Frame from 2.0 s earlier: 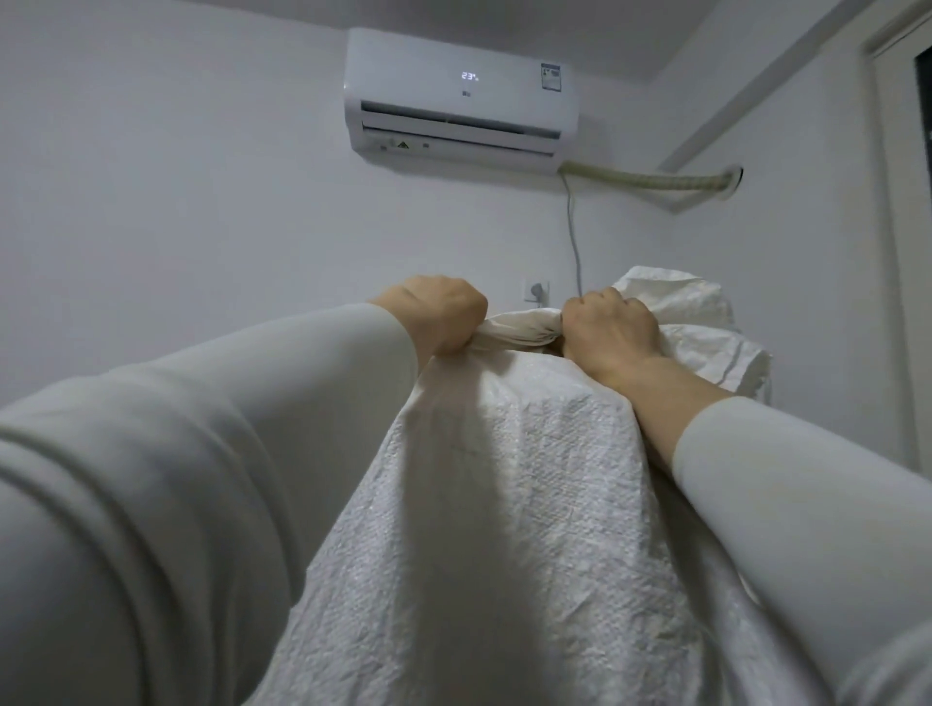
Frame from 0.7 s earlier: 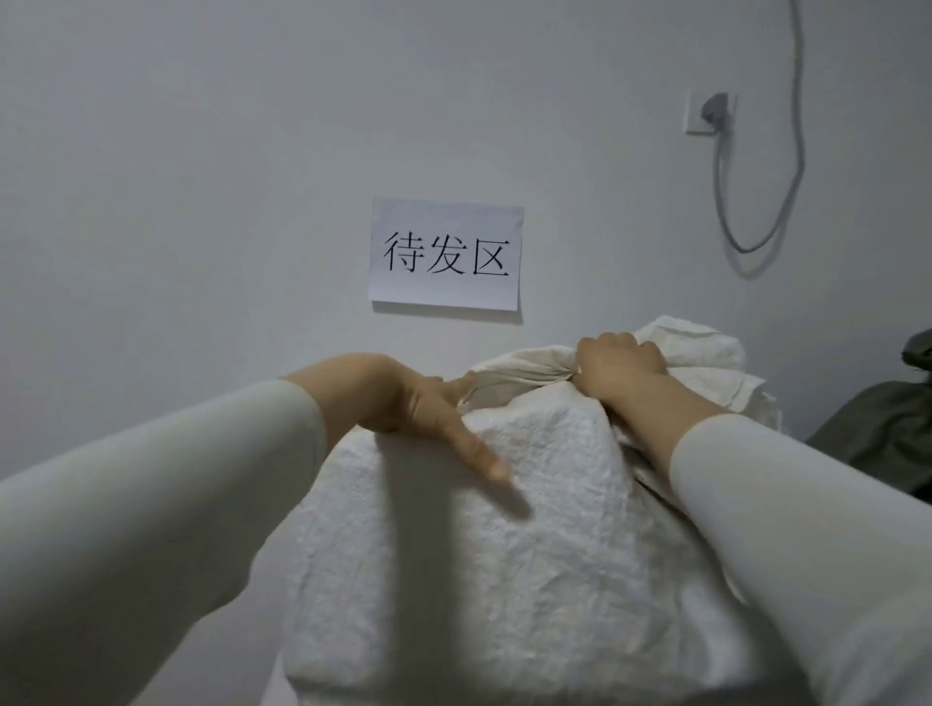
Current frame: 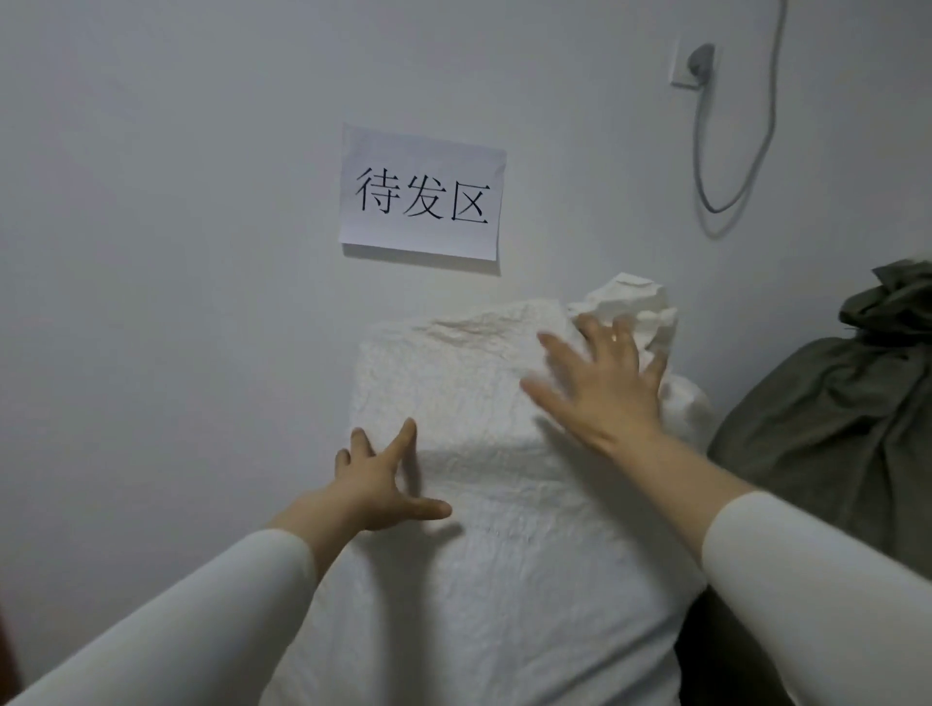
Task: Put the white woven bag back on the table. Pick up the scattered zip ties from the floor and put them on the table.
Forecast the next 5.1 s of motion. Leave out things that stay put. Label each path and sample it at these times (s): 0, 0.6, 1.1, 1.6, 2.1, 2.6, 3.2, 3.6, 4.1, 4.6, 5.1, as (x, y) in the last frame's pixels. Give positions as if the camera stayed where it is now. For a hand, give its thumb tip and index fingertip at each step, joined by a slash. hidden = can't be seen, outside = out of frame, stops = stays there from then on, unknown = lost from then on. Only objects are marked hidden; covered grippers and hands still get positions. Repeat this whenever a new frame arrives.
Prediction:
white woven bag: (502, 524) (504, 521) (526, 534) (508, 533) (508, 533) (508, 533) hidden hidden hidden hidden hidden
left hand: (452, 506)/(409, 413) (481, 503)/(419, 403) (538, 515)/(511, 422) (564, 670)/(553, 546) outside unknown
right hand: (524, 378)/(542, 331) (512, 428)/(535, 365) (555, 463)/(555, 409) (634, 620)/(624, 542) outside unknown

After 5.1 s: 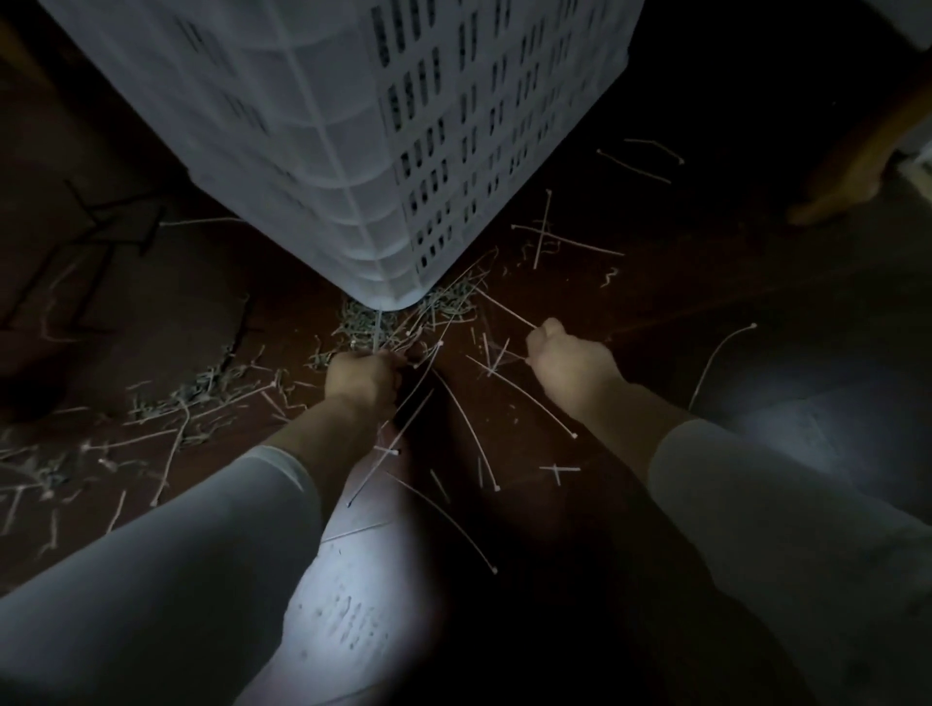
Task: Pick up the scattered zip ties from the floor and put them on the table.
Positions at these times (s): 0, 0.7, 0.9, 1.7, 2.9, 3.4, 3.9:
bunch of white zip ties: (390, 371) (456, 386) (436, 368) (460, 345) (489, 368) (548, 377) (459, 376)
left hand: (392, 364)/(404, 366) (491, 337)/(480, 366) (446, 334)/(446, 353) (472, 286)/(491, 305) (548, 349)/(570, 364) (588, 407)/(572, 397) (507, 381)/(511, 388)
right hand: (549, 354)/(537, 339) (479, 374)/(485, 375) (467, 347)/(472, 359) (573, 237)/(564, 213) (713, 372)/(722, 370) (631, 409)/(626, 404) (541, 428)/(538, 431)

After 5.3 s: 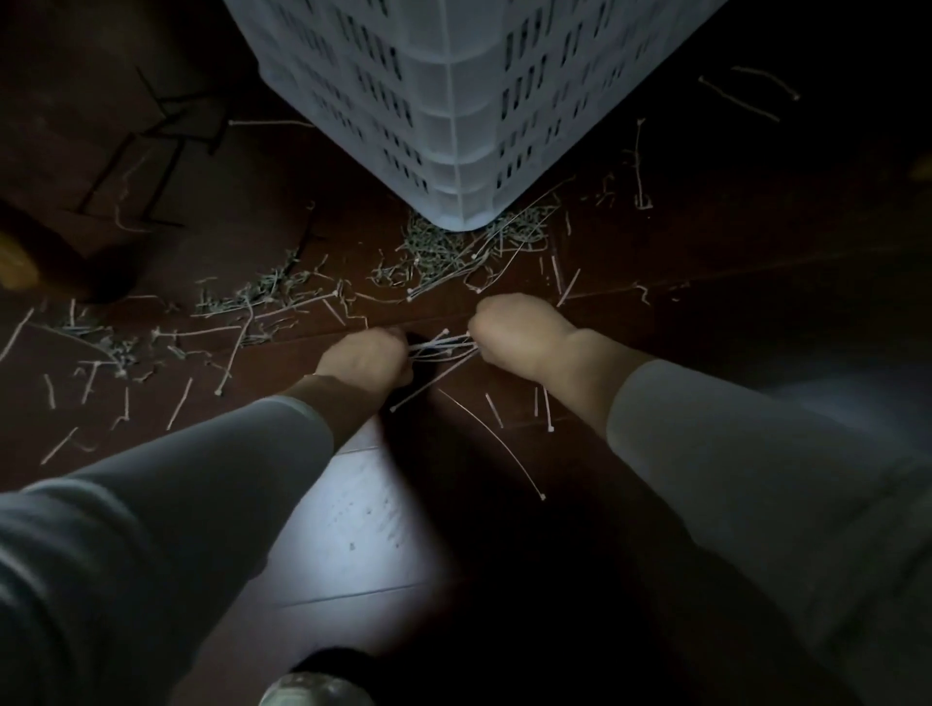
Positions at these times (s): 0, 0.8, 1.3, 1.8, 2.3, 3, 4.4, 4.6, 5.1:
bunch of white zip ties: (425, 351) (441, 331) (388, 320) (496, 442) (520, 441) (525, 312) (448, 274) (481, 285) (579, 375)
left hand: (412, 363)/(404, 342) (496, 277)/(467, 317) (409, 278)/(413, 327) (510, 459)/(522, 434) (521, 451)/(512, 416) (552, 265)/(558, 304) (452, 246)/(470, 271) (496, 253)/(503, 266) (623, 373)/(640, 377)
right hand: (491, 330)/(486, 333) (517, 358)/(531, 357) (567, 348)/(576, 350) (554, 371)/(570, 388) (602, 366)/(595, 364) (573, 320)/(572, 327) (564, 215)/(557, 214) (590, 230)/(580, 211) (754, 347)/(743, 354)

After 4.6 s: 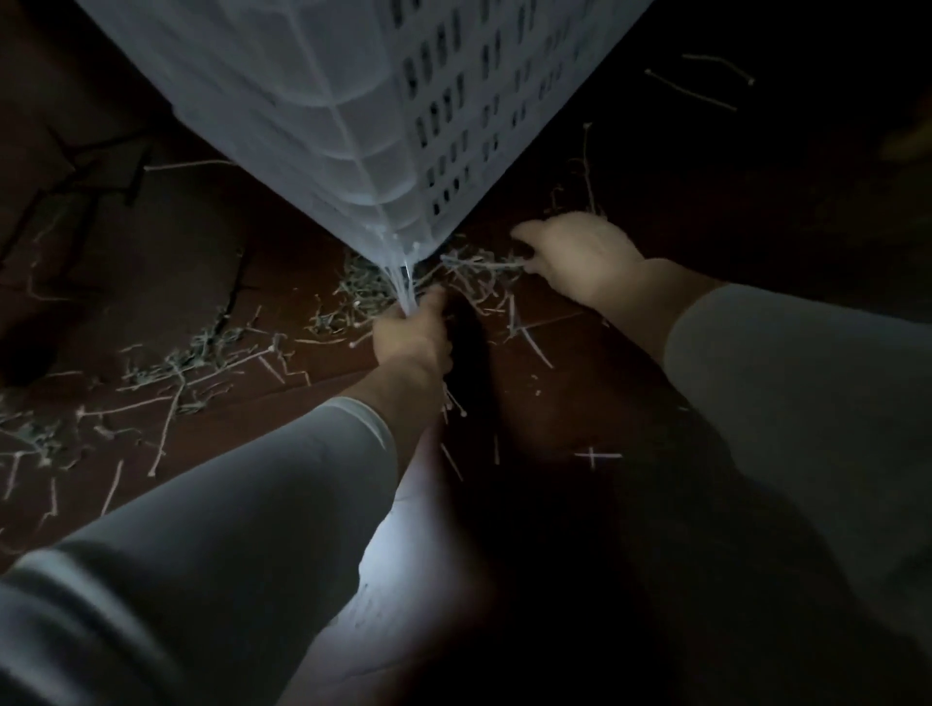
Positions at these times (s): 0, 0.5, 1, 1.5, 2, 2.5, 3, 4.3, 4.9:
bunch of white zip ties: (422, 328) (510, 456) hidden hidden hidden hidden hidden hidden hidden
left hand: (434, 292)/(443, 304) (564, 441)/(577, 455) unknown
right hand: (534, 254)/(523, 233) (704, 405)/(696, 407) unknown

